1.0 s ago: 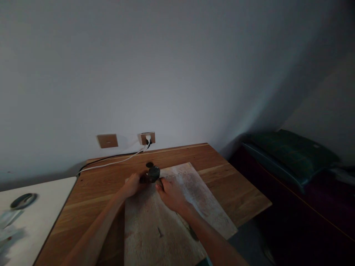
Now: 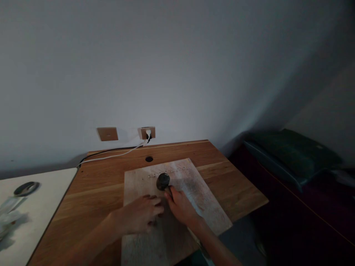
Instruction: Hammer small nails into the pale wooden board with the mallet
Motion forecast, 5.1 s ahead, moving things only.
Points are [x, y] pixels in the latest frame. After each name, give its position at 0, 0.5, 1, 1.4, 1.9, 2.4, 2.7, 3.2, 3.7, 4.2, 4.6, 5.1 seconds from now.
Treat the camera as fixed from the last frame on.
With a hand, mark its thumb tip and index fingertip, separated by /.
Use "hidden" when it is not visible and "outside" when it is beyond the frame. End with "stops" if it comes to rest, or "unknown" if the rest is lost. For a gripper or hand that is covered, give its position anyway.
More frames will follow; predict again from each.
black-headed mallet with pale handle: [173, 198] [173, 198] [174, 197] [173, 197] [158, 188] [159, 187] [184, 199] [169, 203] stops
pale wooden board: [169, 209] [169, 209] [169, 209] [169, 209] [169, 209] [169, 209] [169, 209] [169, 209] [176, 205] [222, 183] [221, 182] [180, 204]
small metal nail: [155, 223] [144, 179] [143, 176] [143, 177] hidden hidden hidden hidden hidden hidden hidden hidden
left hand: [150, 223]/[157, 221] [141, 188]/[147, 185] [140, 179]/[144, 176] [141, 179]/[144, 178] [138, 181]/[143, 171] [139, 181]/[143, 170] [141, 180]/[144, 171] [138, 178]/[136, 171] [133, 205]/[129, 197] [191, 193]/[189, 180] [208, 203]/[208, 191] [143, 223]/[145, 218]
right hand: [167, 194]/[166, 193] [167, 194]/[166, 193] [167, 194]/[166, 192] [166, 193]/[165, 195] [150, 182]/[151, 183] [150, 184]/[151, 187] [182, 184]/[178, 194] [184, 202]/[182, 209] [204, 219]/[202, 205] [248, 195]/[248, 184] [256, 189]/[256, 186] [237, 211]/[231, 204]

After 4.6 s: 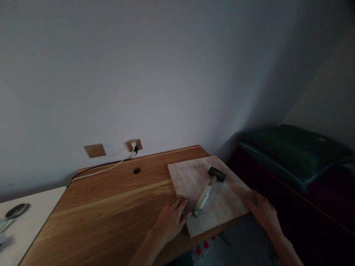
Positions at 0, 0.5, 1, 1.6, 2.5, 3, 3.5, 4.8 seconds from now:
black-headed mallet with pale handle: [209, 188] [209, 188] [142, 226] [152, 222] stops
pale wooden board: [207, 190] [161, 217] [145, 224] stops
bunch of small metal nails: [191, 167] [191, 167] [191, 167] [191, 167] [141, 191] [140, 191] [138, 191] [144, 201]
left hand: [190, 214]/[191, 201] [122, 240]/[127, 234] [112, 205]/[118, 196] [121, 195]/[123, 197] [127, 194]/[130, 195] [130, 194]/[133, 198] [129, 196]/[135, 196] [137, 210]/[144, 205]
right hand: [246, 194]/[249, 190] [220, 221]/[217, 213] [164, 219]/[151, 203] [167, 184]/[165, 181] [157, 186]/[156, 188] [150, 188]/[149, 189] [147, 187]/[143, 189] [153, 203]/[144, 203]

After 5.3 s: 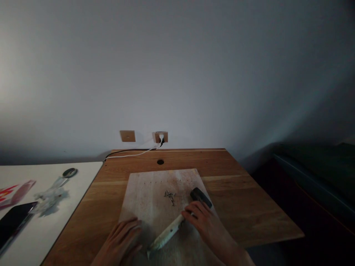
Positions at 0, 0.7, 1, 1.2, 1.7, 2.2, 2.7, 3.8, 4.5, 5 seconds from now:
black-headed mallet with pale handle: [184, 216] [184, 216] [184, 216] [184, 216] [184, 216] [184, 216] [184, 216] [184, 216] [211, 218] [218, 218]
pale wooden board: [167, 212] [167, 212] [167, 212] [168, 214] [140, 208] [121, 213] [125, 212] [171, 210] stops
left hand: [138, 244]/[144, 232] [134, 243]/[141, 229] [129, 252]/[137, 237] outside/[141, 253] [106, 261]/[113, 240] [73, 247]/[88, 231] [76, 238]/[84, 221] [160, 211]/[166, 201] [178, 197]/[185, 196] [184, 181]/[187, 178]
right hand: [194, 219]/[181, 215] [187, 208]/[179, 208] [197, 208]/[185, 202] [211, 212]/[211, 201] [186, 215]/[184, 202] [176, 220]/[174, 208] [173, 219]/[170, 210] [187, 213]/[184, 209] [213, 227]/[212, 211] [217, 226]/[218, 213]

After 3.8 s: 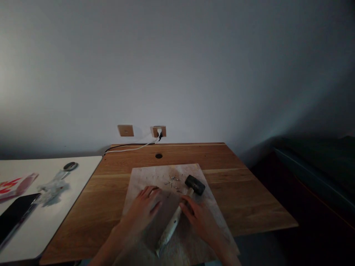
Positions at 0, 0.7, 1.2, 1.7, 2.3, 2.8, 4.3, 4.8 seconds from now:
black-headed mallet with pale handle: [183, 204] [203, 208] [210, 209] [208, 208] [207, 207] [209, 206] hidden [207, 188]
left hand: [157, 202]/[163, 193] [175, 189]/[182, 188] [181, 174]/[183, 171] [189, 172]/[190, 172] [187, 173]/[192, 172] [186, 174]/[192, 171] stops
right hand: [182, 204]/[180, 200] [207, 216]/[207, 202] [211, 215]/[213, 204] [208, 215]/[212, 204] [207, 214]/[209, 205] [212, 209]/[205, 209] unknown

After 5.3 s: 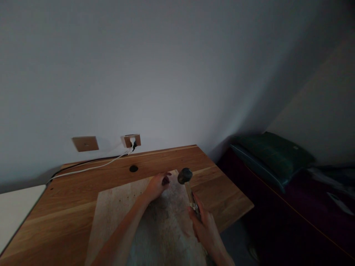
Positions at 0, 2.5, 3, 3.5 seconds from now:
left hand: [167, 185]/[171, 177] [158, 196]/[163, 194] [160, 185]/[163, 183] [160, 185]/[163, 184]

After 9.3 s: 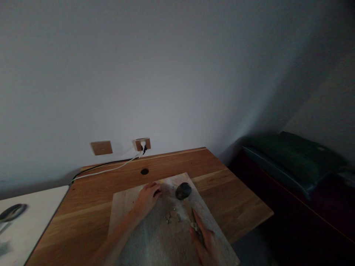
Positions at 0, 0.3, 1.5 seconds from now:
black-headed mallet with pale handle: [192, 217] [185, 214] hidden
left hand: [159, 194]/[161, 195] [156, 193]/[162, 188] [171, 212]/[175, 208]
right hand: [193, 228]/[192, 213] [185, 224]/[184, 208] unknown

